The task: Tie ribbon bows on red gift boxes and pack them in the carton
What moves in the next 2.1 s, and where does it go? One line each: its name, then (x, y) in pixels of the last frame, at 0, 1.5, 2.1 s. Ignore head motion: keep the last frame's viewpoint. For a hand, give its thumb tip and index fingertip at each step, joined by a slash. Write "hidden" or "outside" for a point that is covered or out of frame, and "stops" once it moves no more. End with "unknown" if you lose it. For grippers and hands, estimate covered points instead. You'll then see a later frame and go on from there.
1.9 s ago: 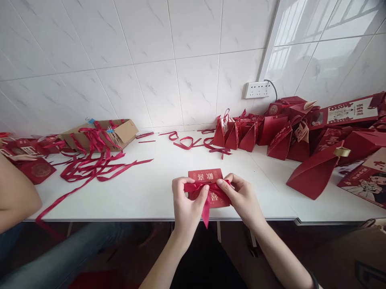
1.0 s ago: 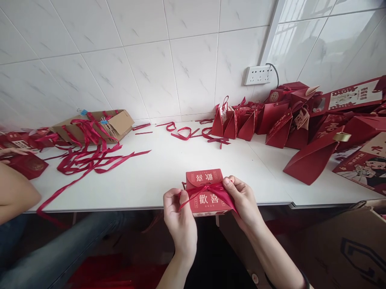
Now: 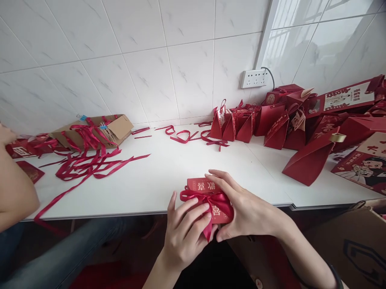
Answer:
red gift box with ribbon bow: (206, 202) (216, 169) (250, 153)
left hand: (211, 222)/(211, 219) (181, 167)/(188, 161) (194, 177)/(197, 179)
right hand: (216, 232)/(205, 175) (223, 188)/(235, 137) (268, 142)/(242, 148)

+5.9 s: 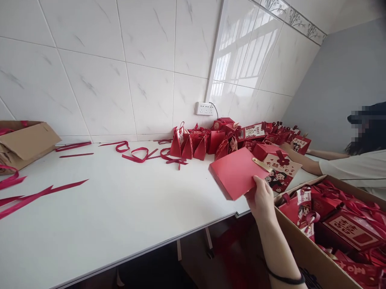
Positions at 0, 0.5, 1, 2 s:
plain red gift box with gold handle: (238, 173) (222, 259) (228, 263) hidden
right hand: (253, 175)/(250, 174) (223, 222)/(214, 222) (229, 223)/(214, 214) unknown

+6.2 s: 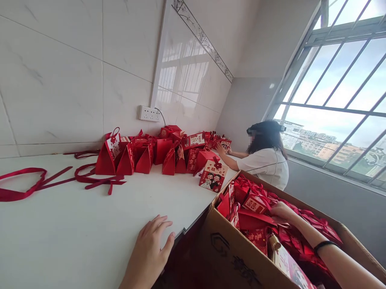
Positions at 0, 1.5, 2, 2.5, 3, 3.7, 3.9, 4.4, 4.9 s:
bride-and-groom cartoon gift box: (213, 177) (213, 177) (213, 177) (213, 177) (209, 180) (181, 193) stops
red gift box with white label: (205, 160) (205, 160) (205, 160) (205, 160) (205, 160) (205, 160) (208, 161) (215, 163) (206, 170)
left hand: (171, 231)/(172, 224) (170, 232)/(172, 226) (171, 232)/(173, 226) (170, 233)/(173, 226) (169, 233)/(173, 226) (168, 233)/(170, 216) (169, 234)/(171, 220) (170, 235)/(173, 228) (169, 234)/(173, 228)

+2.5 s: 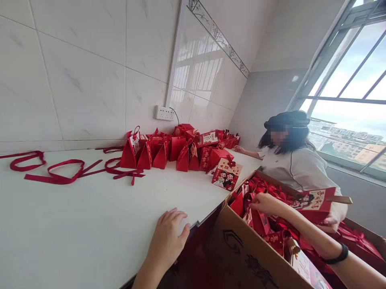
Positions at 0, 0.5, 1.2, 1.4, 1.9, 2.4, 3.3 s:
bride-and-groom cartoon gift box: (226, 175) (223, 178) (196, 187) stops
red gift box with white label: (218, 158) (218, 158) (218, 158) (222, 159) (230, 161) (219, 168) (210, 164)
left hand: (186, 223)/(187, 218) (185, 223)/(188, 218) (184, 222)/(185, 209) (184, 224)/(186, 212) (185, 225)/(188, 220) stops

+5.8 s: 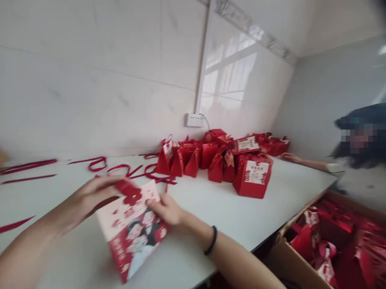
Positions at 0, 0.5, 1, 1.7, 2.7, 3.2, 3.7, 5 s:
bride-and-groom cartoon gift box: (134, 229) (146, 264) (147, 205) (146, 207) (158, 238) (174, 246) (173, 252) (168, 281)
left hand: (128, 183)/(132, 186) (138, 175)/(138, 187) (145, 159)/(153, 162) (147, 161)/(151, 154) (175, 184)/(180, 167) (180, 184)/(182, 163) (183, 189)/(185, 168) (191, 200)/(195, 174)
right hand: (144, 205)/(139, 207) (148, 216)/(136, 245) (168, 180)/(154, 196) (163, 195)/(161, 200) (185, 198)/(179, 188) unknown

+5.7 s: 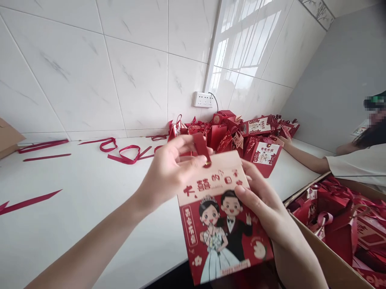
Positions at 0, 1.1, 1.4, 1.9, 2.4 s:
bride-and-groom cartoon gift box: (222, 218) (265, 196) (241, 204) (232, 201) outside
left hand: (212, 158)/(207, 144) (252, 214)/(235, 169) (227, 195)/(226, 194) (215, 179)/(213, 189) (224, 225)/(232, 210)
right hand: (233, 184)/(225, 163) (265, 173)/(241, 174) (257, 204)/(252, 188) (241, 229)/(246, 192) outside

